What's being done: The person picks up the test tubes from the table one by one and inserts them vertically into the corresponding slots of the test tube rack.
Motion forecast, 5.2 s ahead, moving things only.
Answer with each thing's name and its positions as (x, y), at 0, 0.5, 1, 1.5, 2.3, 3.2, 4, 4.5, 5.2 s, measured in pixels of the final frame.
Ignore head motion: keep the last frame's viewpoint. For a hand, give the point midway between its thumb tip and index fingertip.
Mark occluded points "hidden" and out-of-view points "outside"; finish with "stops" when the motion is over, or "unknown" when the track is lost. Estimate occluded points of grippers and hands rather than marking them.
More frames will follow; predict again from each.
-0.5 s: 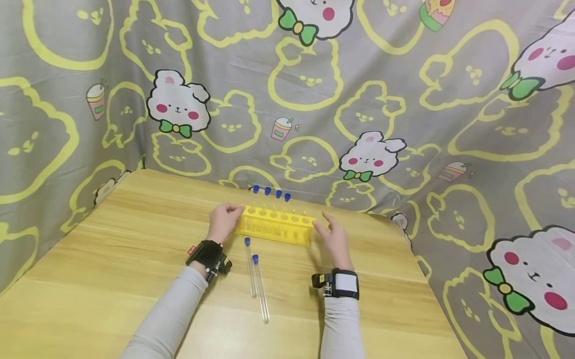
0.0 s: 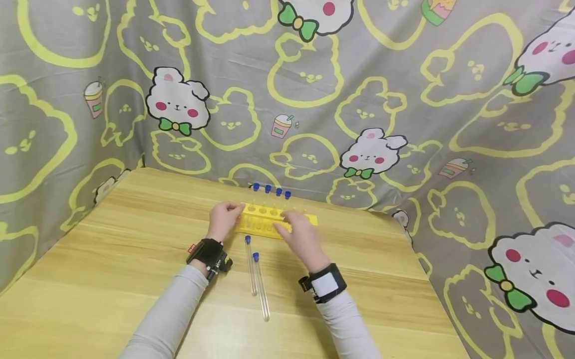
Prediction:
clear test tube with blue cap: (261, 286) (261, 286) (262, 288) (270, 286) (291, 259) (314, 207) (303, 211) (297, 216) (296, 214)
right hand: (283, 221) (267, 261) (264, 268) (267, 269) (294, 238) (323, 191) (311, 196) (305, 204) (304, 205)

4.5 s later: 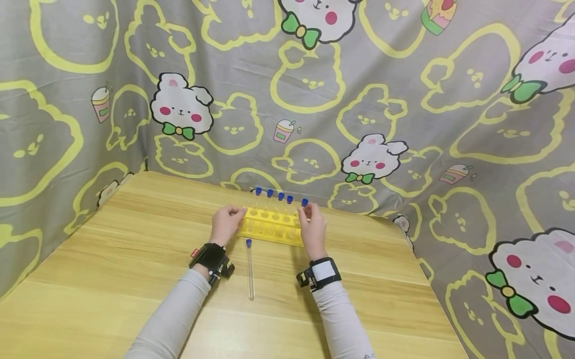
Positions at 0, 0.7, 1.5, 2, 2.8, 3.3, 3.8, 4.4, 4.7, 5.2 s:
clear test tube with blue cap: (250, 269) (250, 269) (250, 269) (250, 269) (250, 269) (251, 271) (252, 272) (265, 257) (278, 243) (304, 229)
right hand: (307, 208) (305, 209) (309, 210) (298, 215) (252, 249) (255, 256) (257, 258) (269, 239) (285, 226) (312, 213)

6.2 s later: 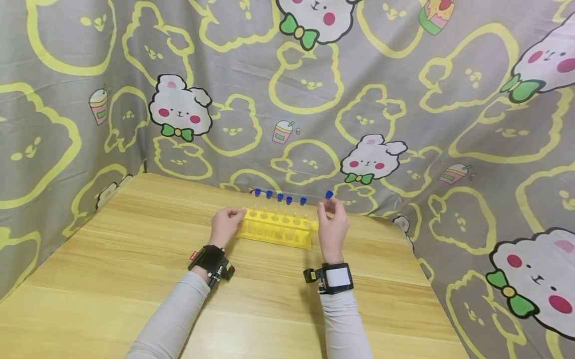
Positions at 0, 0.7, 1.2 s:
clear test tube with blue cap: (319, 215) (311, 221) (310, 224)
right hand: (329, 203) (319, 213) (318, 215)

